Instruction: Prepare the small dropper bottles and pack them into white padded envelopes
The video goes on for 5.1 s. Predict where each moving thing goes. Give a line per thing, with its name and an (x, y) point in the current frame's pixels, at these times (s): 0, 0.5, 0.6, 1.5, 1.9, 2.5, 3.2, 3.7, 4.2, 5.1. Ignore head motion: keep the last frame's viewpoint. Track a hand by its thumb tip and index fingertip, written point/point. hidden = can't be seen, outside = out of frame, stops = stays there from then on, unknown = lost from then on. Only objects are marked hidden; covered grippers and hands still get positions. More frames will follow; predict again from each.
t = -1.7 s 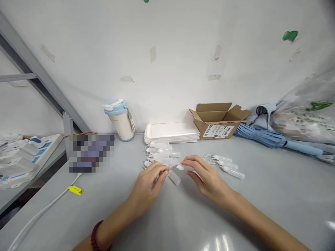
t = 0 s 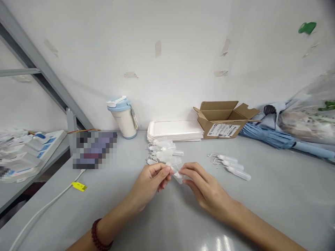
small translucent dropper bottle: (183, 178) (183, 178) (184, 178) (179, 177) (179, 177) (187, 163) stops
small translucent dropper bottle: (229, 159) (229, 159) (229, 159) (229, 159) (229, 159) (229, 159) (229, 158) (213, 154) (192, 174) (186, 180)
left hand: (171, 166)/(173, 176) (170, 166)/(171, 178) (170, 165)/(171, 178) (166, 163)/(169, 175) (171, 171)/(169, 182) (160, 158)/(161, 159) (159, 160)/(161, 160) (163, 164)/(165, 165) (175, 176)/(174, 186) (173, 170)/(177, 180)
right hand: (189, 181)/(178, 175) (189, 181)/(178, 174) (189, 181)/(178, 175) (188, 182)/(175, 174) (188, 182)/(176, 175) (189, 168)/(184, 157) (229, 157)/(222, 157) (209, 155)/(204, 151) (191, 176)/(183, 171) (186, 183)/(178, 175)

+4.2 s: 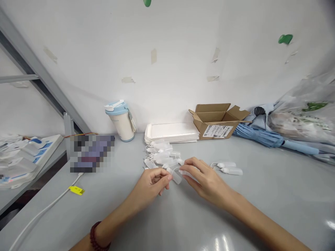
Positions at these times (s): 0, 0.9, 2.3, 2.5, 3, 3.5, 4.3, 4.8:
small translucent dropper bottle: (187, 172) (182, 178) (183, 179) (182, 179) (182, 182) (180, 180) (180, 176) (185, 159)
left hand: (172, 175)/(172, 185) (170, 170)/(174, 180) (170, 171)/(174, 181) (170, 171)/(174, 181) (172, 177)/(171, 189) (174, 178)/(174, 183) (169, 174)/(170, 181) (163, 167)/(166, 167)
right hand: (187, 175)/(180, 171) (183, 182)/(175, 174) (184, 183)/(175, 176) (184, 183)/(176, 177) (184, 184)/(176, 183) (181, 184)/(174, 179) (184, 178)/(183, 176) (187, 162)/(186, 158)

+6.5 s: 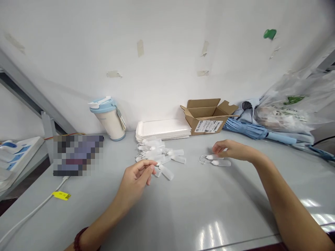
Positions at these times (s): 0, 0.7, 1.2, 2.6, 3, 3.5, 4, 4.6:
small translucent dropper bottle: (216, 157) (184, 156) (176, 170) (173, 176) (171, 176) (172, 173) (172, 175) (175, 168)
left hand: (154, 165)/(157, 166) (157, 166)/(159, 166) (160, 167)/(163, 173) (161, 170)/(161, 180) (162, 172)/(160, 184) (160, 171)/(163, 174) (161, 172)/(163, 180) (166, 180)/(170, 183)
right hand: (217, 156)/(214, 155) (188, 161)/(186, 159) (179, 173)/(176, 173) (175, 178)/(170, 178) (175, 181)/(167, 179) (175, 177)/(168, 175) (175, 180)/(167, 177) (176, 171)/(173, 167)

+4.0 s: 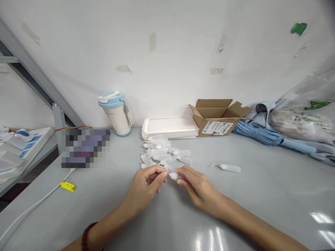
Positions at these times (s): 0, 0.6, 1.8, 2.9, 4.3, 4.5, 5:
small translucent dropper bottle: (178, 177) (181, 169) (184, 171) stops
small translucent dropper bottle: (230, 168) (230, 168) (219, 161) (184, 178) (183, 181) (182, 178) (180, 172)
left hand: (167, 172)/(168, 180) (171, 180)/(175, 184) (166, 170)/(168, 174) (170, 174)/(173, 182) (171, 178)/(169, 189) (169, 174)/(169, 184) (163, 166)/(164, 175)
right hand: (180, 181)/(173, 178) (181, 172)/(178, 168) (218, 160)/(215, 164) (182, 179)/(177, 172) (181, 183)/(177, 175) (180, 183)/(178, 172) (182, 178)/(178, 170)

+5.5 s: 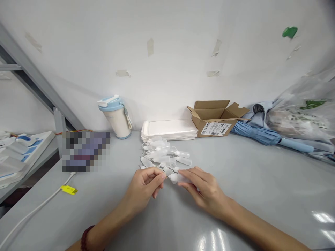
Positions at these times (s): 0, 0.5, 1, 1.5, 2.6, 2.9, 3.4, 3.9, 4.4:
small translucent dropper bottle: (178, 178) (179, 179) (179, 175) (181, 172) (183, 165) stops
left hand: (166, 173)/(162, 186) (167, 173)/(164, 185) (165, 170)/(161, 183) (158, 164)/(160, 175) (156, 163)/(155, 175) (156, 162)/(156, 174) (155, 161)/(158, 170) (152, 159)/(154, 166) (149, 156)/(151, 164)
right hand: (183, 183)/(178, 174) (183, 183)/(177, 173) (184, 178)/(178, 172) (185, 176)/(179, 168) (189, 164)/(185, 161) (190, 162)/(186, 161) (190, 160)/(187, 161) (186, 133)/(183, 135) (183, 131)/(181, 134)

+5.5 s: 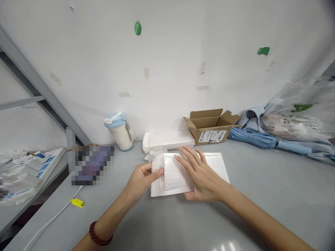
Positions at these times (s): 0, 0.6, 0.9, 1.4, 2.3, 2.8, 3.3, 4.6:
small translucent dropper bottle: (181, 163) (181, 163) (181, 163) (179, 156) hidden hidden hidden hidden
small translucent dropper bottle: (183, 174) (183, 174) (183, 174) (183, 174) (183, 174) (182, 173) (181, 157) hidden
white padded envelope: (189, 174) (226, 154) (224, 156) (224, 158) (223, 159) (220, 162) (218, 162) (220, 156)
left hand: (166, 170)/(167, 171) (176, 159)/(177, 160) (175, 163)/(175, 164) (172, 154)/(172, 157) (174, 167)/(177, 167) (175, 164)/(178, 166) (174, 155)/(176, 156) (174, 160)/(175, 163)
right hand: (184, 191)/(175, 159) (207, 155)/(200, 145) (206, 159)/(198, 147) (208, 160)/(197, 148) (204, 160)/(195, 149) (203, 162)/(194, 151) (203, 162)/(193, 150) (210, 156)/(201, 144)

